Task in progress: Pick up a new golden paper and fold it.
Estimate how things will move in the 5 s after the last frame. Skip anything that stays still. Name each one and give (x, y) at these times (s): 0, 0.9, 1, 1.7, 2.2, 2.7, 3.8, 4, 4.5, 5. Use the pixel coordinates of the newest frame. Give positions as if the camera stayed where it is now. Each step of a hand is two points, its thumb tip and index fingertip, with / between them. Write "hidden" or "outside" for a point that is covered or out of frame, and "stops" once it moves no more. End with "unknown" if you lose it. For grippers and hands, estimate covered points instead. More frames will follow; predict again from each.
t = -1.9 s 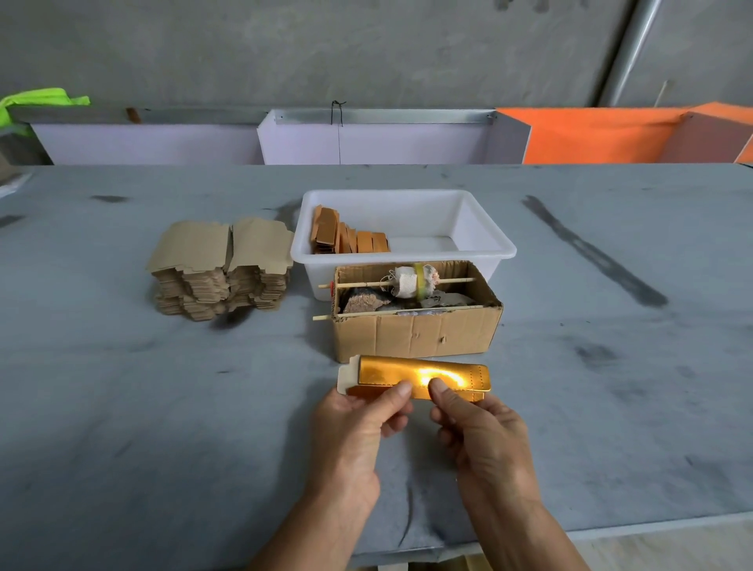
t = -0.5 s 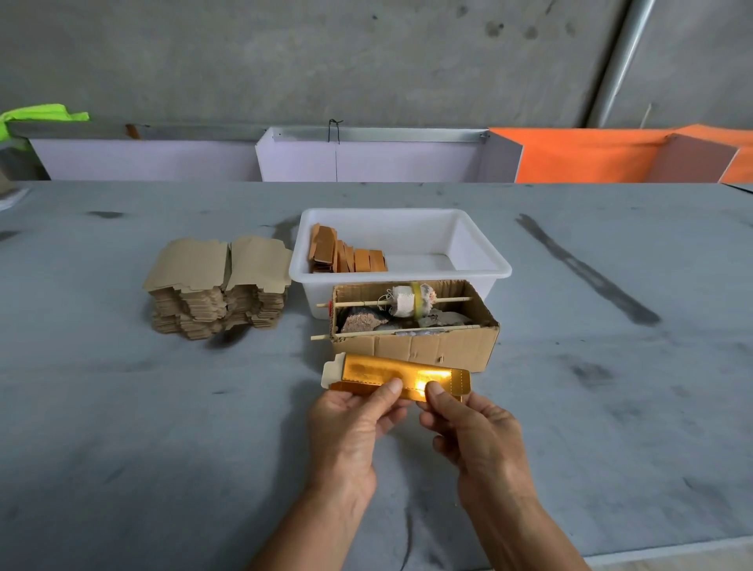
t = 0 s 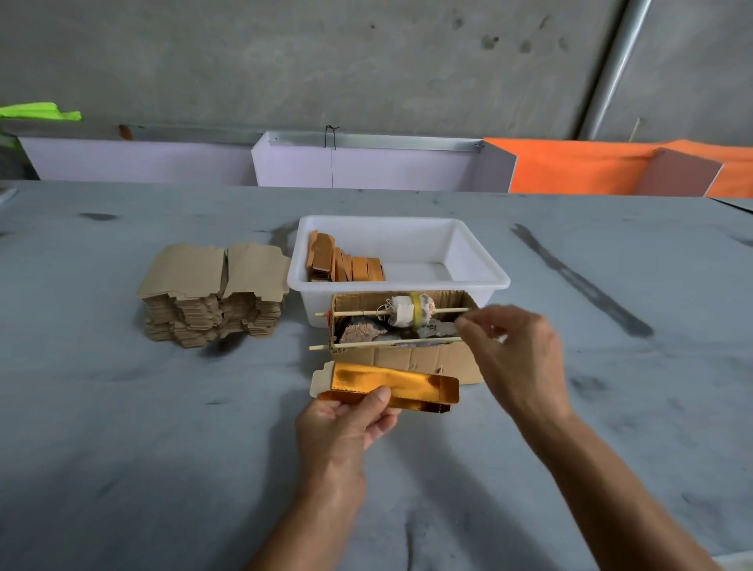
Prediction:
golden paper sleeve: (386, 386) (384, 396) (385, 396) (387, 374) (389, 366) (390, 365) (388, 364) (388, 365) (395, 369) (384, 386)
left hand: (388, 393)/(376, 389) (385, 399)/(376, 395) (386, 399)/(376, 394) (387, 376)/(377, 370) (392, 368)/(383, 363) (391, 367)/(385, 367) (392, 367)/(380, 368) (391, 366)/(381, 369) (399, 375)/(390, 366) (395, 393)/(388, 387)
right hand: (460, 315)/(453, 319) (416, 333)/(435, 317) (418, 333)/(434, 316) (431, 329)/(435, 321) (437, 329)/(438, 310) (429, 340)/(438, 325) (429, 355)/(450, 350) (438, 357)/(455, 350) (408, 395)/(429, 385) (399, 406)/(405, 402)

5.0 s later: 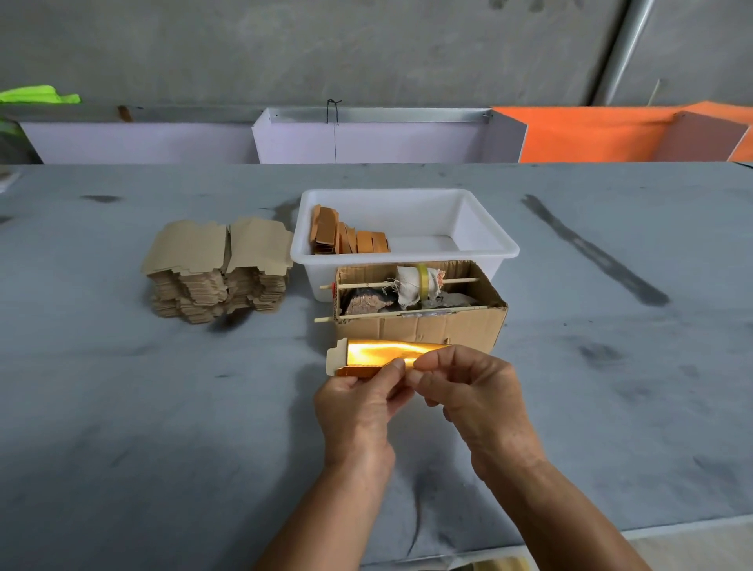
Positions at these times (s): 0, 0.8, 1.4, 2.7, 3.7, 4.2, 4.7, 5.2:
golden paper sleeve: (389, 356) (397, 364) (397, 363) (395, 364) (403, 363) (404, 367) (422, 365) (419, 369)
left hand: (402, 363)/(395, 357) (399, 371)/(395, 364) (399, 370)/(395, 364) (401, 364)/(387, 358) (400, 356)/(372, 352) (407, 361)/(385, 361) (421, 372)/(409, 369) (413, 379)/(410, 376)
right hand: (405, 375)/(411, 371) (402, 386)/(404, 372) (401, 388)/(402, 371) (402, 388)/(422, 377) (402, 384)/(442, 382) (415, 390)/(441, 374) (418, 376)/(438, 386) (418, 380)/(443, 393)

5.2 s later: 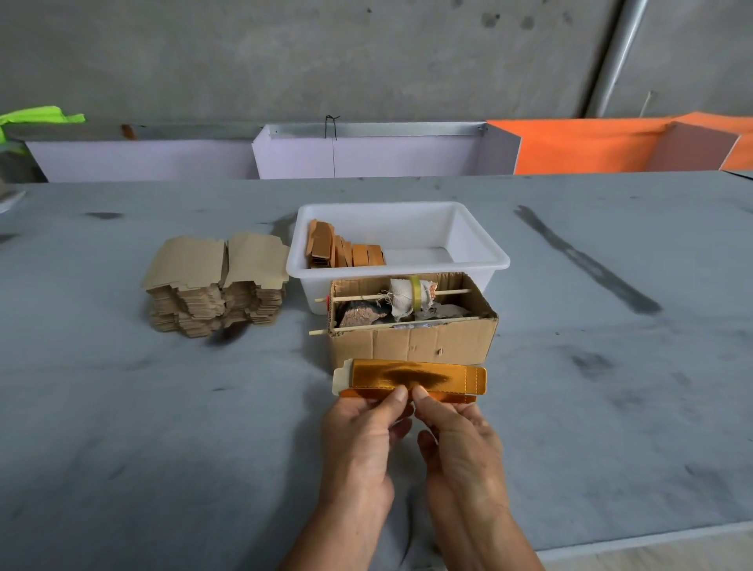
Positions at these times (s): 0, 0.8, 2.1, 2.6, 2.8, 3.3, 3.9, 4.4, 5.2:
golden paper sleeve: (411, 379) (419, 390) (430, 377) (431, 376) (431, 377) (427, 375) (426, 379) (411, 352) (374, 220)
left hand: (405, 389)/(403, 387) (429, 412)/(390, 347) (425, 408)/(407, 362) (431, 407)/(413, 360) (431, 409)/(414, 360) (421, 403)/(410, 351) (408, 390)/(383, 368) (363, 349)/(365, 348) (335, 251)/(346, 250)
right hand: (410, 390)/(435, 403) (437, 388)/(439, 393) (431, 395)/(419, 374) (447, 382)/(436, 350) (446, 380)/(433, 352) (428, 397)/(425, 387) (423, 395)/(428, 391) (405, 355)/(419, 351) (374, 230)/(375, 226)

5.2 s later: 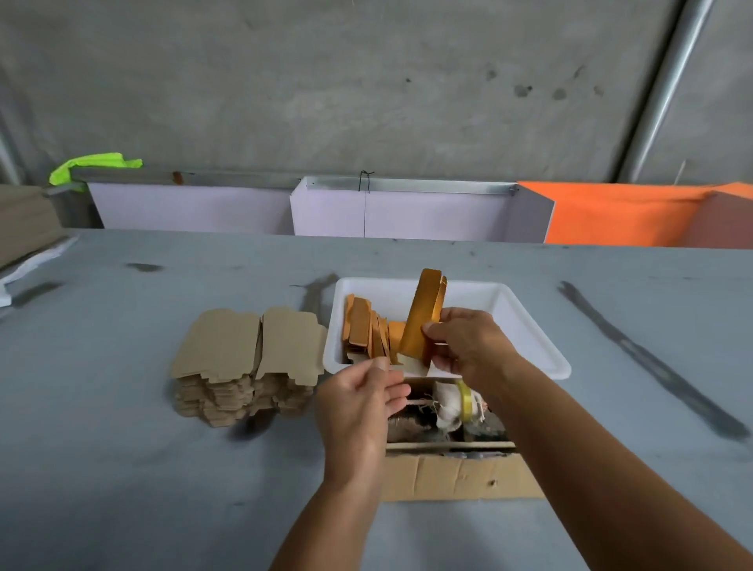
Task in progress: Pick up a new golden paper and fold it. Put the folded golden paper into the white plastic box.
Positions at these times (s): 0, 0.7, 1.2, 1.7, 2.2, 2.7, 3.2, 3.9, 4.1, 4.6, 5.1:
golden paper sleeve: (422, 320) (412, 347) stops
golden paper with brown back: (291, 344) (291, 344) (291, 344) (291, 344) (287, 331) (330, 312) (365, 319) (452, 478) (454, 517) outside outside
left hand: (380, 358)/(393, 358) (381, 367)/(387, 355) (390, 387)/(397, 368) (358, 406)/(361, 381) (339, 426)/(339, 416) (331, 419)/(332, 399) (299, 369)/(302, 357) (391, 468)/(387, 459) (400, 489)/(407, 457) outside outside
right hand: (421, 328)/(423, 325) (401, 332)/(407, 338) (409, 320)/(402, 322) (281, 365)/(286, 339) (278, 369)/(278, 365) (335, 315)/(321, 327) (399, 337)/(394, 343) (512, 470)/(509, 485) (514, 528)/(506, 520) outside outside

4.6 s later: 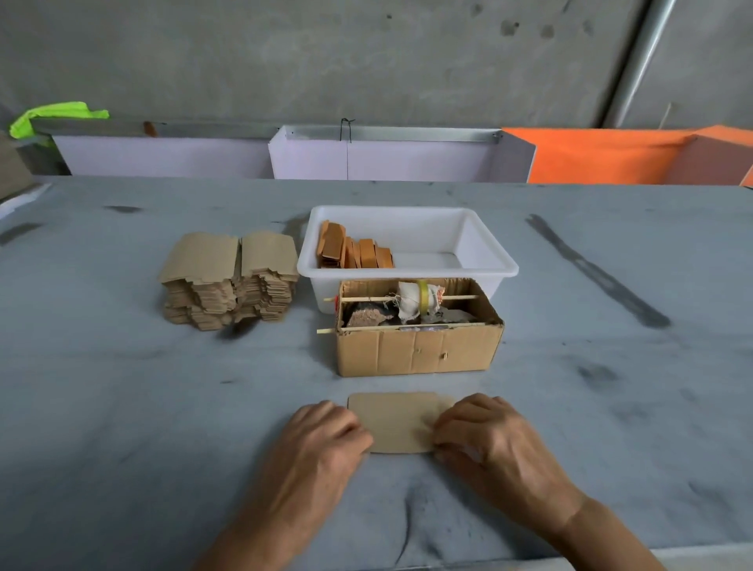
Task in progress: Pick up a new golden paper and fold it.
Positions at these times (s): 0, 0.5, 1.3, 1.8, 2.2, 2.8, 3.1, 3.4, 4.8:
left hand: (363, 454)/(358, 462) (377, 457)/(377, 465) (376, 439)/(371, 448) (370, 435)/(344, 451) (363, 431)/(340, 448) (371, 459)/(374, 460) (367, 473)/(374, 480) (389, 478)/(401, 460) (377, 395)/(370, 362)
right hand: (439, 460)/(440, 457) (432, 451)/(427, 455) (426, 425)/(429, 425) (426, 425)/(433, 422) (432, 430)/(433, 427) (432, 467)/(433, 452) (449, 451)/(441, 460) (428, 448)/(421, 443) (411, 407)/(408, 391)

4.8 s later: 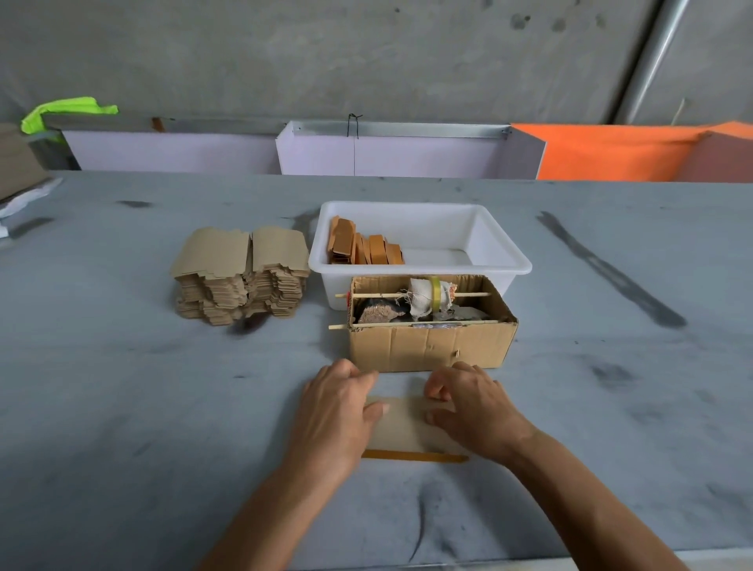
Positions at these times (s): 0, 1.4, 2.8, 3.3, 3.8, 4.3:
golden paper with brown back: (408, 430) (408, 438) (402, 441) (410, 398) (401, 388) (411, 389)
left hand: (389, 392)/(381, 358) (376, 427)/(383, 430) (348, 434)/(370, 403) (387, 415)/(380, 391) (367, 383)/(367, 381) (383, 394)/(380, 395)
right hand: (423, 404)/(420, 388) (439, 414)/(437, 426) (433, 483)/(430, 460) (463, 409)/(455, 421) (461, 390)/(460, 389) (456, 394)/(449, 407)

